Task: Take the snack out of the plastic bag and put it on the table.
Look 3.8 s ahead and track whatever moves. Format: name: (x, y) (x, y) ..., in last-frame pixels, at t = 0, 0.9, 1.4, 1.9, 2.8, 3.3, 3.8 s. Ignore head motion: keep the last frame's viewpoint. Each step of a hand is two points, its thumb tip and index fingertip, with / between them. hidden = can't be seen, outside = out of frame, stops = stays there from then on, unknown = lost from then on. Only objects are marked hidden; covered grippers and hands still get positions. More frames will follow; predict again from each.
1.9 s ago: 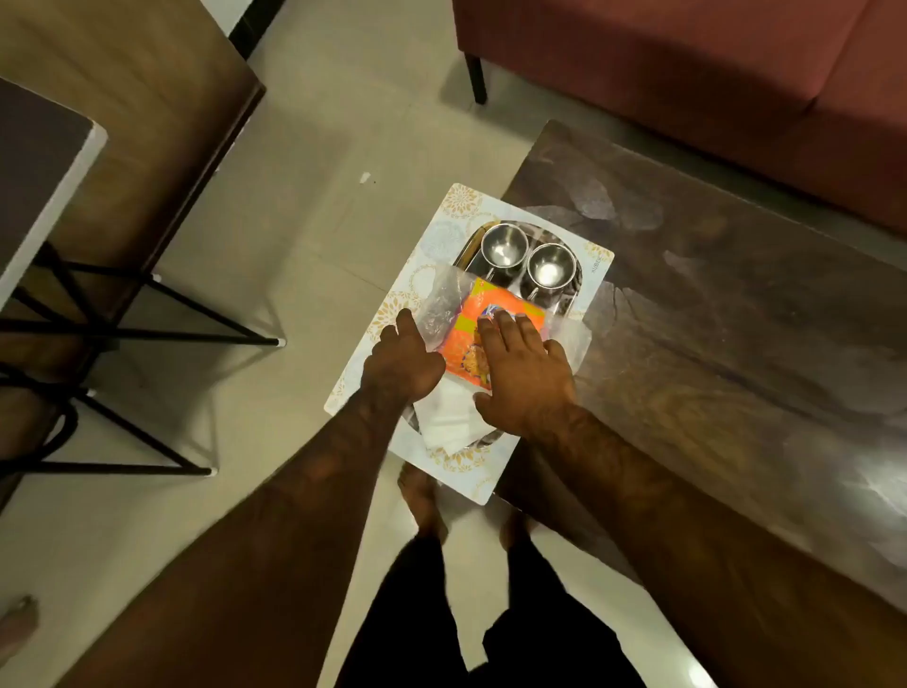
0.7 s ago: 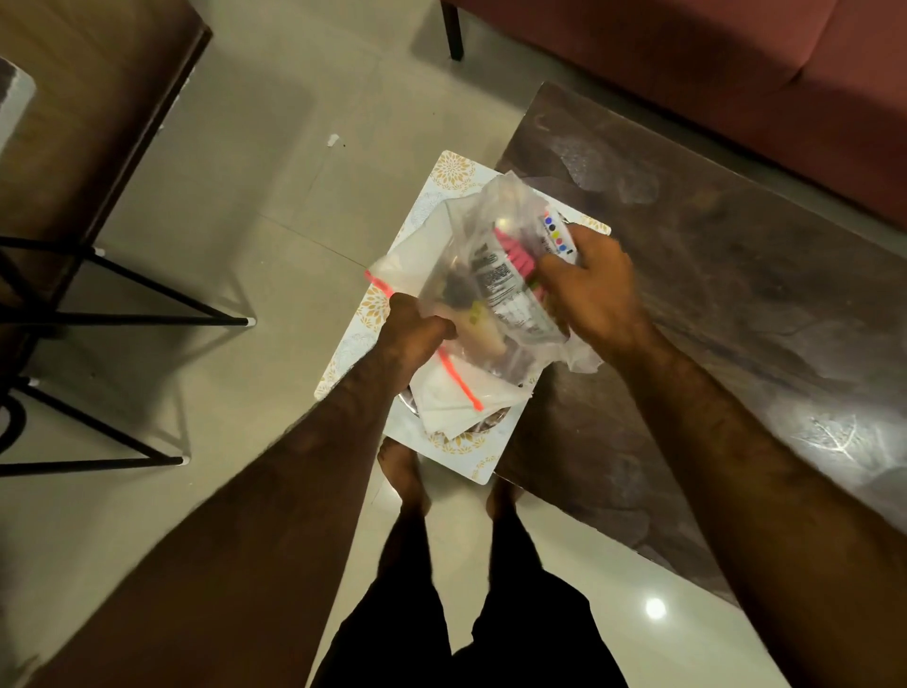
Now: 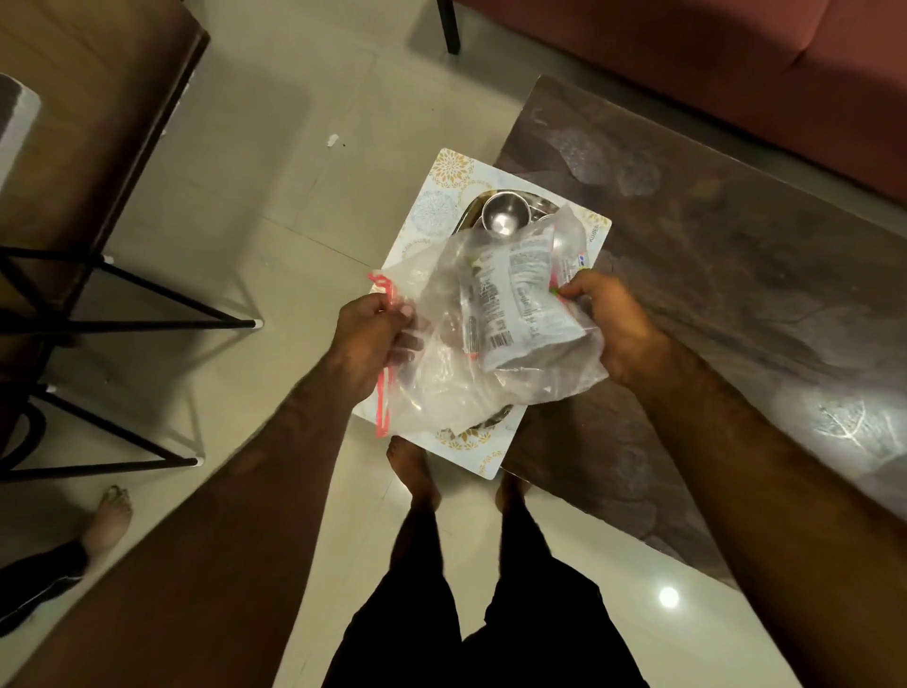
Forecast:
clear plastic bag with red zip: (482, 326) (500, 301) (502, 287) (532, 303) (508, 296) (510, 289) (506, 299)
orange Kurkure snack packet: hidden (465, 294) (481, 300) (496, 306) (522, 289) (707, 337) (659, 397)
pink Tedhe Medhe snack packet: (522, 301) (486, 303) (481, 319) hidden hidden (488, 290) (494, 298)
left hand: (410, 311)/(413, 311) (417, 262)/(417, 227) (478, 215)/(475, 223) (487, 215)/(487, 215) (451, 195)/(445, 201) (440, 171)/(432, 173) (442, 174)/(439, 174)
right hand: (556, 300)/(540, 295) (597, 292)/(596, 262) (515, 292)/(503, 278) (468, 305)/(489, 288) (531, 262)/(513, 240) (711, 318)/(693, 296) (663, 379)/(647, 364)

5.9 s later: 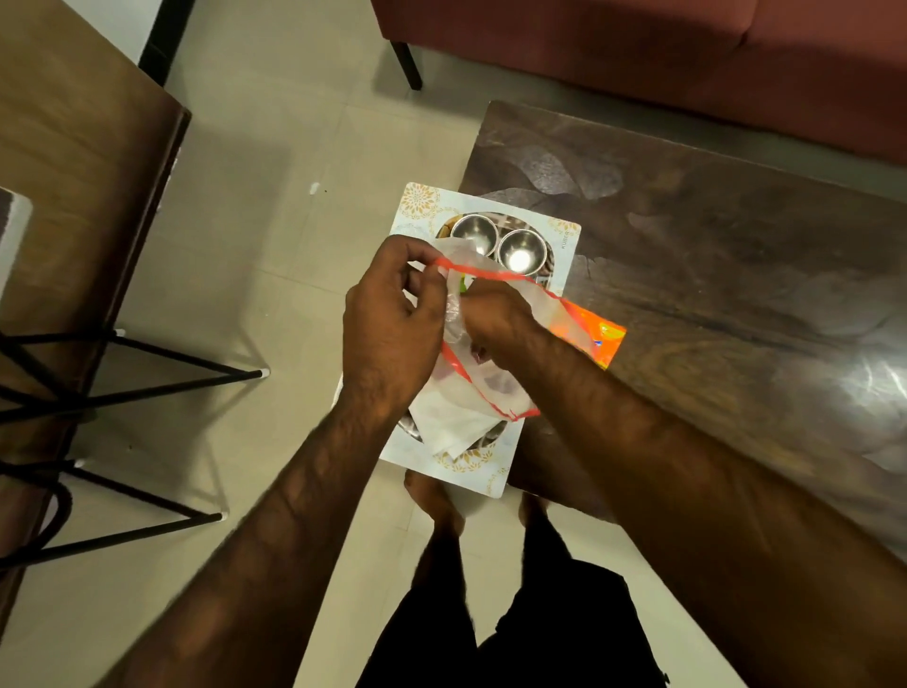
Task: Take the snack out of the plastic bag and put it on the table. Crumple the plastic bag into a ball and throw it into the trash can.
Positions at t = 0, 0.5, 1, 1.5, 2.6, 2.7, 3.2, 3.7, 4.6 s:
clear plastic bag with red zip: (496, 340) (523, 319) (495, 363) (451, 362) (491, 347) (491, 346) (511, 341) (478, 335) (493, 364)
pink Tedhe Medhe snack packet: (459, 298) (528, 315) (514, 311) (623, 344) (554, 436) (554, 431) (560, 395) stops
left hand: (432, 262)/(433, 255) (443, 245)/(444, 229) (429, 227)/(441, 213) (397, 240)/(416, 224) (422, 236)/(442, 224) (423, 242)/(443, 228) (437, 231)/(455, 224) (436, 275)/(443, 261) (475, 346)/(484, 334)
right hand: (441, 310)/(441, 333) (501, 338)/(497, 313) (526, 360)/(493, 261) (612, 348)/(596, 338) (569, 444)/(565, 425) (566, 434)/(563, 418) (583, 388)/(611, 371) (510, 309)/(486, 309) (502, 373)/(486, 341)

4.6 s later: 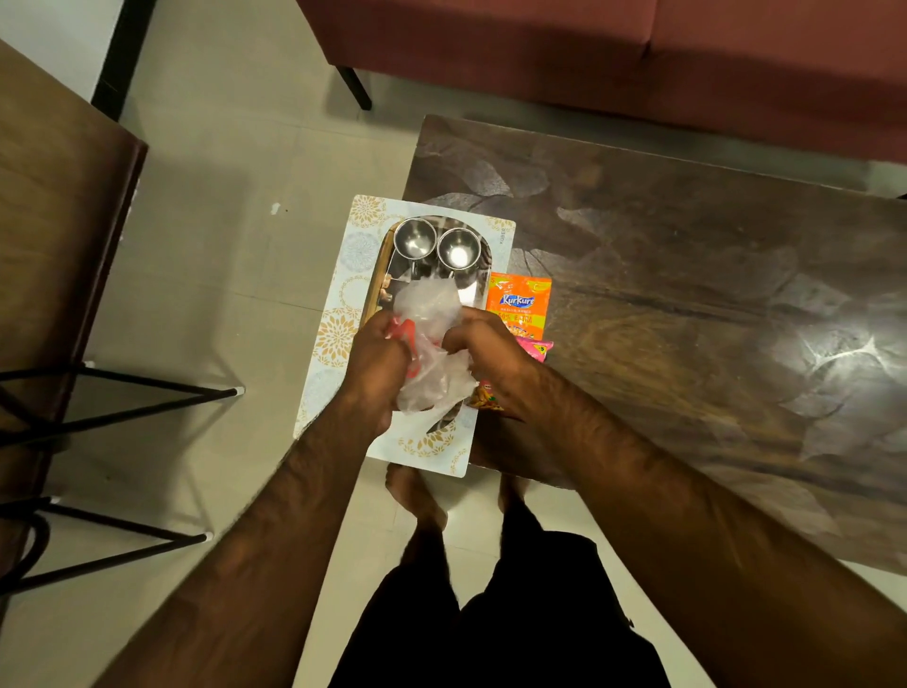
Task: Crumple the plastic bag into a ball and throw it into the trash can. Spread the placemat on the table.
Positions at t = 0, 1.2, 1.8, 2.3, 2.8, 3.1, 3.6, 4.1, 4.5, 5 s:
clear plastic bag with red zip: (431, 345) (516, 400) (756, 480) outside outside outside outside outside outside hidden
left hand: (412, 329)/(423, 319) (542, 395)/(567, 392) (880, 521)/outside outside outside outside outside outside outside outside
right hand: (438, 350)/(424, 325) (554, 403)/(547, 351) (885, 588)/(863, 577) outside outside outside outside outside outside outside

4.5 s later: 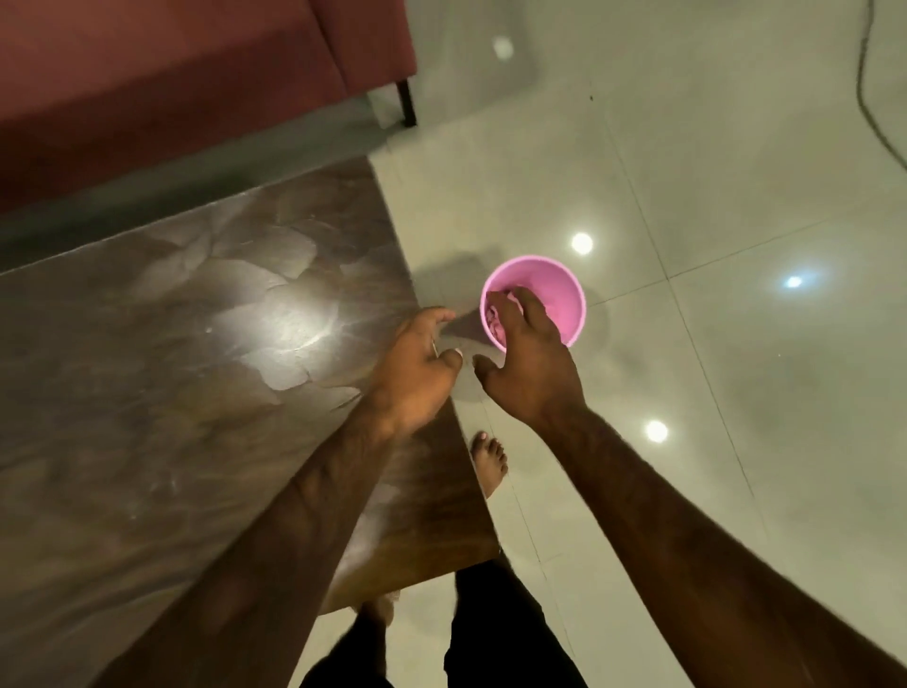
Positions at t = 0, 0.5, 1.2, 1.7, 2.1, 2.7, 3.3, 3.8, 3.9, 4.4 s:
left hand: (449, 349)/(446, 306) (92, 546)/(54, 462) outside outside outside outside outside outside outside outside
right hand: (468, 364)/(485, 291) (122, 532)/(126, 416) outside outside outside outside outside outside outside outside

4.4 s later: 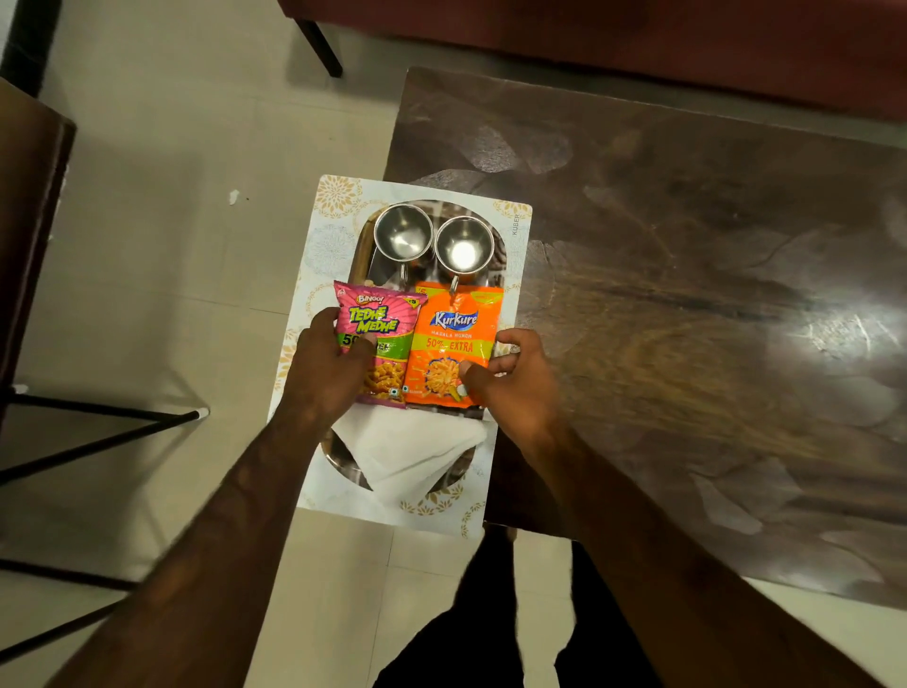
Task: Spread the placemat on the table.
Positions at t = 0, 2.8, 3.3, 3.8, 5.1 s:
orange Kurkure snack packet: (453, 345) (510, 362) stops
pink Tedhe Medhe snack packet: (376, 343) (418, 344) stops
white floral placemat: (400, 355) hidden (217, 382) (375, 389) outside
oval printed serving tray: (417, 349) (459, 359) (447, 328) stops
right hand: (469, 360)/(500, 338) (533, 281)/(555, 230) (508, 135)/(523, 104) (797, 128)/(762, 121) outside

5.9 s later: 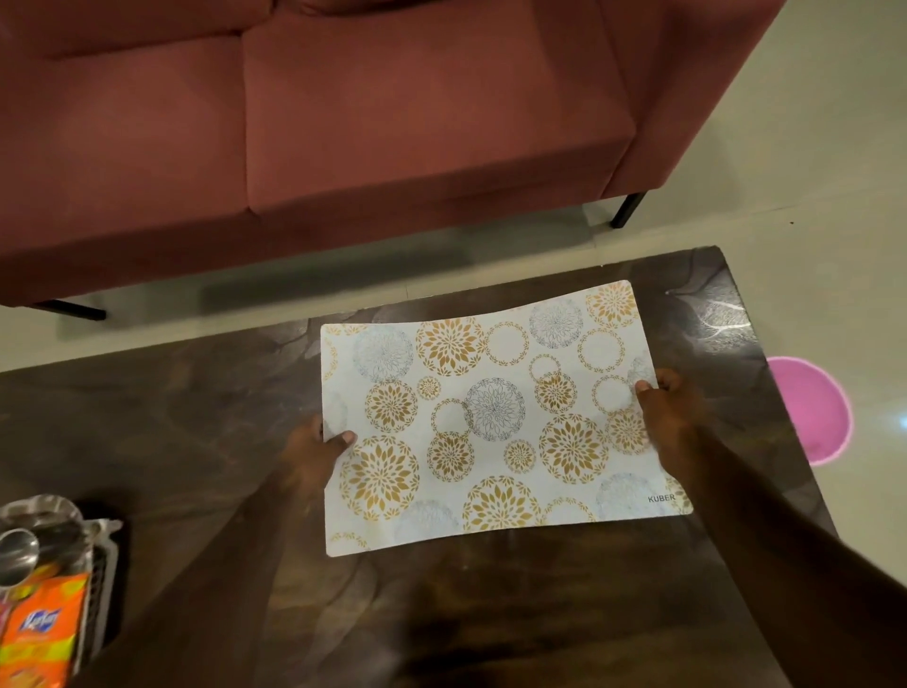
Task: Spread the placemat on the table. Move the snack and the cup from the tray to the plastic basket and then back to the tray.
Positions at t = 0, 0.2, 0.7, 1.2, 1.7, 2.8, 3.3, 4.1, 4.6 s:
orange Kurkure snack packet: (37, 641) (37, 641) (37, 641) (37, 641) (37, 641) (37, 641) (37, 641) (57, 640) (121, 628)
pink Tedhe Medhe snack packet: outside outside outside outside outside outside outside outside (6, 666)
white floral placemat: (492, 423) (494, 408) (498, 404) (505, 403) (497, 394) stops
oval printed serving tray: (31, 596) (31, 596) (31, 596) (31, 596) (31, 596) (31, 596) (58, 645) (82, 638) (129, 629)
white perforated plastic basket: (96, 596) (96, 596) (96, 596) (96, 596) (96, 596) hidden hidden hidden (98, 624)
left hand: (350, 431)/(350, 425) (361, 414)/(349, 412) (421, 464)/(395, 384) (432, 477)/(402, 395) (431, 486)/(401, 404) outside outside outside outside
right hand: (642, 381)/(634, 379) (640, 373)/(630, 371) (546, 411)/(579, 350) (534, 423)/(569, 353) (533, 432)/(569, 359) (171, 638)/(169, 606) (89, 659)/(82, 650) (105, 644)/(81, 641) (146, 646)/(130, 635)

